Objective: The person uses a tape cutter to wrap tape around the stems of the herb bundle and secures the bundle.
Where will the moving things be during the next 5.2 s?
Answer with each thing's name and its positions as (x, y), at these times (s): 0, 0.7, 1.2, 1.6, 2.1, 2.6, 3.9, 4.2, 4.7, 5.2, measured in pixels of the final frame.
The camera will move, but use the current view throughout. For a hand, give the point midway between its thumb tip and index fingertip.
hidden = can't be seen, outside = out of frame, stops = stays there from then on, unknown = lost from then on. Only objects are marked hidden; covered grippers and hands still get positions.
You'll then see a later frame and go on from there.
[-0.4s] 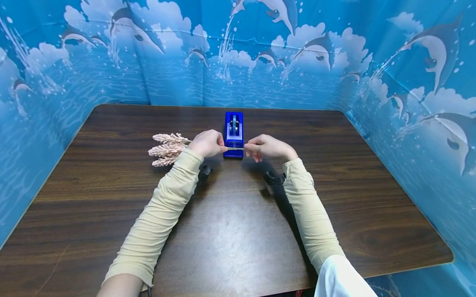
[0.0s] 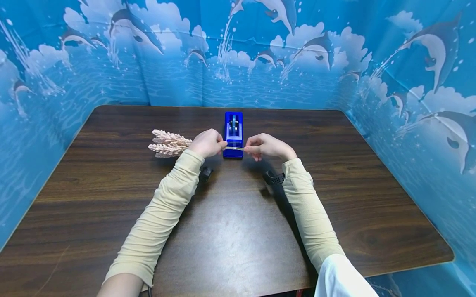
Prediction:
right hand: (242, 152) (240, 152) (241, 152) (243, 148) (241, 150) (241, 149) (237, 147) (234, 142) (231, 147) (225, 150)

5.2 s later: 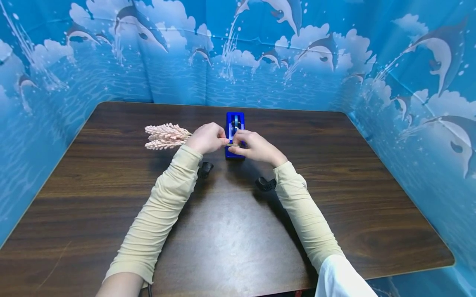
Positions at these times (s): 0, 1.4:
bundle of pale pink flowering herbs: (186, 138) (198, 126)
left hand: (220, 144) (195, 139)
right hand: (228, 149) (191, 161)

